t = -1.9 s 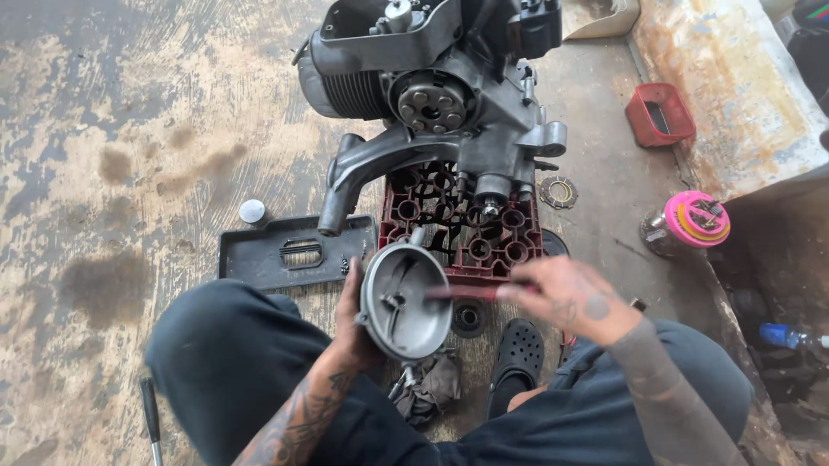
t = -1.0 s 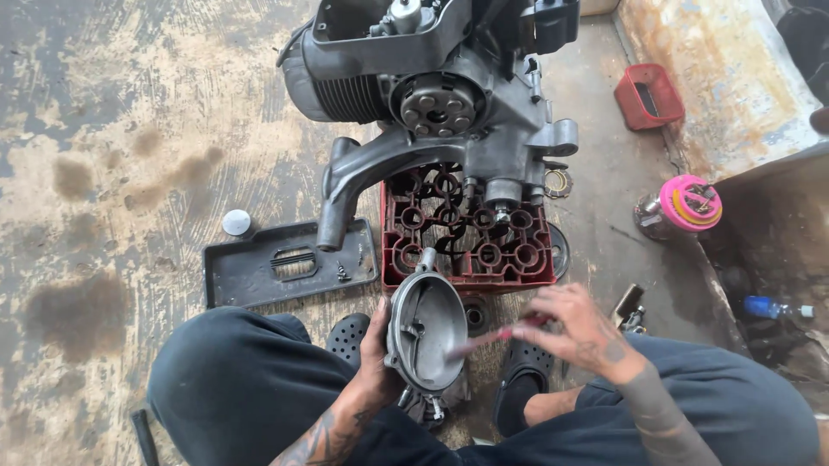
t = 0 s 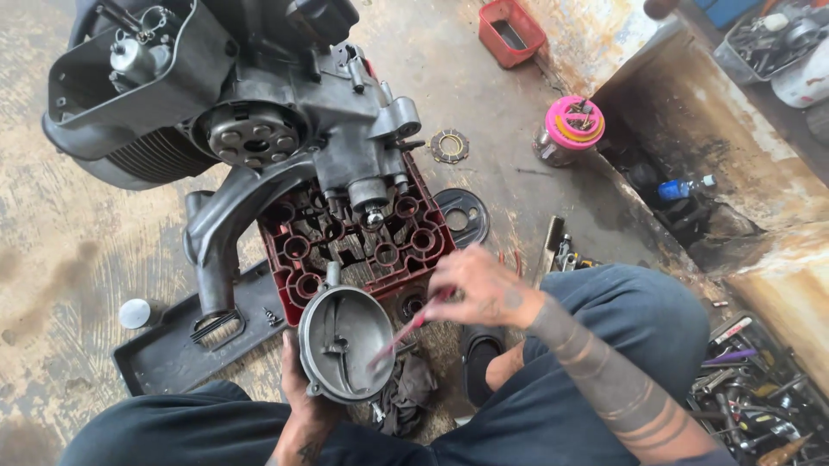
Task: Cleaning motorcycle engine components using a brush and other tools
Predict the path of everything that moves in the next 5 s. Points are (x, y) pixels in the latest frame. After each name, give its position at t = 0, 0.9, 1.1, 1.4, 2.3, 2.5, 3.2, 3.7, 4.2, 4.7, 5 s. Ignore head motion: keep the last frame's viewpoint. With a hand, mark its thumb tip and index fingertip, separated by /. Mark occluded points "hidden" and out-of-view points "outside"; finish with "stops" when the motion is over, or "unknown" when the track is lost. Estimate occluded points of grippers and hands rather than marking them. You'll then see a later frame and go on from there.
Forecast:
red toothbrush: (407, 329) (402, 326) (410, 291) (408, 290) (406, 295) (394, 345) (400, 317) (397, 336) (407, 319) (411, 305) (407, 305)
right hand: (423, 305)/(442, 299) (419, 307)/(441, 298) (423, 291)/(443, 284) (421, 292)/(442, 284) (416, 302)/(436, 294) (413, 326)/(429, 313) (416, 311)/(435, 303) (417, 317)/(438, 304) (424, 310)/(439, 297) (425, 300)/(446, 292) (422, 299)/(442, 294)

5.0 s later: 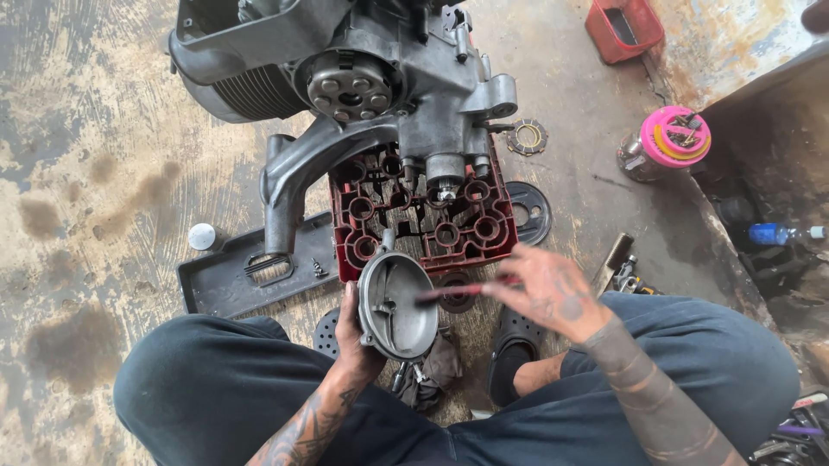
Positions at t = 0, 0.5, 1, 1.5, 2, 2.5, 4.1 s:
round grey metal clutch cover: (398, 306) (397, 305) (396, 306) (396, 307) (395, 304) (398, 307) (386, 231)
red toothbrush: (464, 290) (465, 287) (446, 325) (463, 290) (461, 294) (454, 309) (471, 217)
left hand: (347, 280)/(384, 267) (350, 279)/(386, 268) (341, 278)/(381, 268) (336, 278)/(379, 261) (332, 294)/(380, 273) (341, 287)/(381, 271) (359, 227)/(327, 213)
right hand: (482, 288)/(501, 287) (476, 294)/(498, 290) (471, 306)/(491, 308) (483, 289)/(501, 287) (481, 289)/(500, 290) (478, 294)/(496, 293) (502, 250)/(503, 229)

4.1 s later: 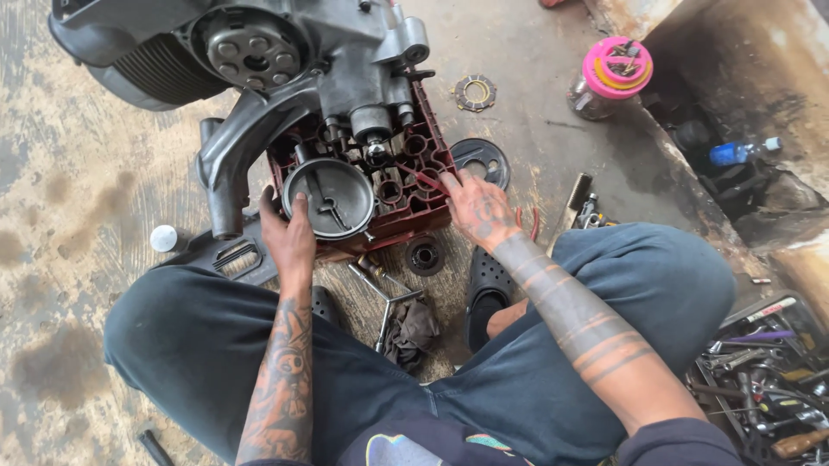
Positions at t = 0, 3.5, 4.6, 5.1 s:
red toothbrush: (422, 177) (438, 187) stops
right hand: (447, 200)/(445, 180) (638, 334)/(642, 337) (689, 329)/(688, 336) (698, 331)/(690, 336)

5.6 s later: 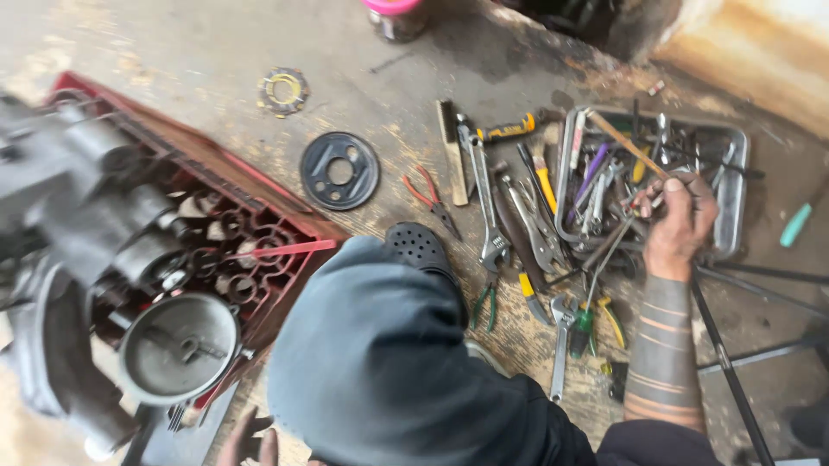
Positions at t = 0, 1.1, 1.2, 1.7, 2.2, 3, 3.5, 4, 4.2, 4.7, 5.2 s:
long L-shaped hex key: (630, 144) (198, 446) (201, 439) (241, 400) (250, 403) (260, 354) (279, 343) (293, 381) (309, 399) (337, 357) (381, 369)
left hand: (270, 434)/(254, 406) outside/(193, 460) outside/(195, 454) (239, 458)/(239, 423) (226, 424)/(255, 402) (288, 411)/(306, 384) (296, 406)/(308, 393) (316, 407)/(322, 391) (323, 402)/(326, 388) (343, 393)/(352, 375) (349, 388)/(354, 374)
right hand: (671, 183)/(661, 189) (218, 430)/(228, 414) (230, 422)/(227, 404) (254, 375)/(269, 374) (249, 369)/(274, 399) (239, 315)/(236, 309) (287, 290)/(279, 279) (286, 378)/(272, 387) (302, 405)/(299, 407) (339, 335)/(321, 328) (412, 363)/(424, 347)

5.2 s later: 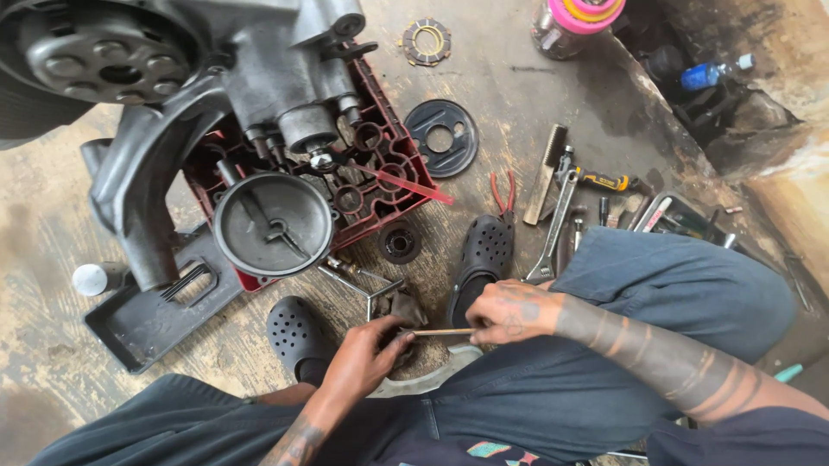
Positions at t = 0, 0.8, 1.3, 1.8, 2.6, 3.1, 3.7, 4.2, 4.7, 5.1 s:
long L-shaped hex key: (443, 333) (433, 312) (441, 308) (436, 295) (440, 296) (442, 284) (436, 287) (439, 291) (433, 289) (431, 288)
left hand: (413, 336)/(415, 326) (409, 335)/(410, 324) (418, 343)/(416, 332) (411, 333)/(412, 326) (413, 339)/(415, 330) (405, 339)/(411, 319) (395, 326)/(401, 310) stops
right hand: (474, 340)/(487, 331) (457, 305)/(469, 301) (463, 276)/(461, 275) (475, 268)/(467, 272) (467, 264)/(467, 247) (475, 249)/(478, 233) (473, 255)/(476, 242) (478, 268)/(464, 234) (471, 270)/(479, 272) (471, 257)/(487, 279)

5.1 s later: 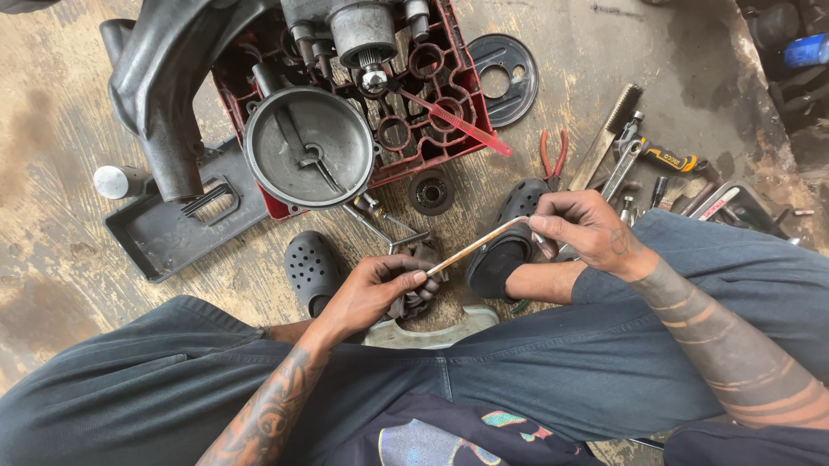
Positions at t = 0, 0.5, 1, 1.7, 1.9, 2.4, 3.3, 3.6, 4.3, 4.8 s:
long L-shaped hex key: (474, 246) (476, 256) (461, 267) (461, 266) (457, 260) (459, 261) (463, 265) (268, 57) outside outside
left hand: (424, 276)/(437, 268) (424, 279)/(434, 271) (404, 268)/(410, 257) (414, 275)/(428, 260) (412, 267)/(417, 252) (420, 278)/(419, 265) (379, 320)/(393, 287) (129, 201)/(147, 139) outside outside
right hand: (528, 219)/(540, 246) (522, 241)/(529, 254) (511, 271)/(499, 268) (499, 267)/(504, 267) (503, 260)/(511, 266) (500, 255)/(498, 252) (545, 237)/(535, 214) (398, 52)/outside unknown

